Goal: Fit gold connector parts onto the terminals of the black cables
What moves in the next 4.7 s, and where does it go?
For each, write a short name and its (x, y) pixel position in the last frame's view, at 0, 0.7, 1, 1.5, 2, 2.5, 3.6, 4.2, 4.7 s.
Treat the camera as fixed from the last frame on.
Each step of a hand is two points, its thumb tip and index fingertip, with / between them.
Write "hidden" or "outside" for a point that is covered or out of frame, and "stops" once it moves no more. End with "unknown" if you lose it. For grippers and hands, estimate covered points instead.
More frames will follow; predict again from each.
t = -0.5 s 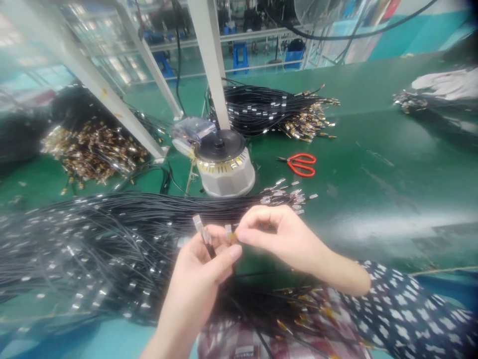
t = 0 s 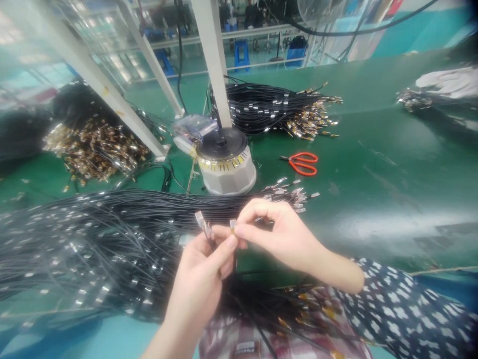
bunch of black cables with silver terminals: (208, 236) (218, 239) (221, 235) (218, 229) (213, 229) (215, 227) (214, 232) (213, 230) (223, 222)
single black cable with silver terminal: (234, 234) (240, 248) (293, 268) stops
single black cable with silver terminal: hidden hidden hidden (242, 236) (236, 229) (236, 227) (232, 231) (227, 228) hidden
small gold connector piece: (234, 231) (240, 247) (296, 267) stops
small gold connector piece: hidden hidden hidden hidden hidden (235, 161) (249, 235) (242, 232) (254, 208)
left hand: (241, 234)/(237, 241) (248, 255)/(243, 262) (244, 240)/(249, 239) (238, 230)/(244, 235) (245, 233)/(241, 238) (244, 231)/(241, 238) (245, 235)/(238, 238) (241, 230)/(236, 235) (232, 225)/(246, 226)
right hand: (236, 230)/(241, 239) (241, 244)/(246, 247) (244, 212)/(244, 228) (234, 219)/(233, 226) (243, 189)/(242, 189) (235, 156)/(240, 163) (246, 221)/(253, 245) (242, 234)/(242, 237) (253, 213)/(256, 214)

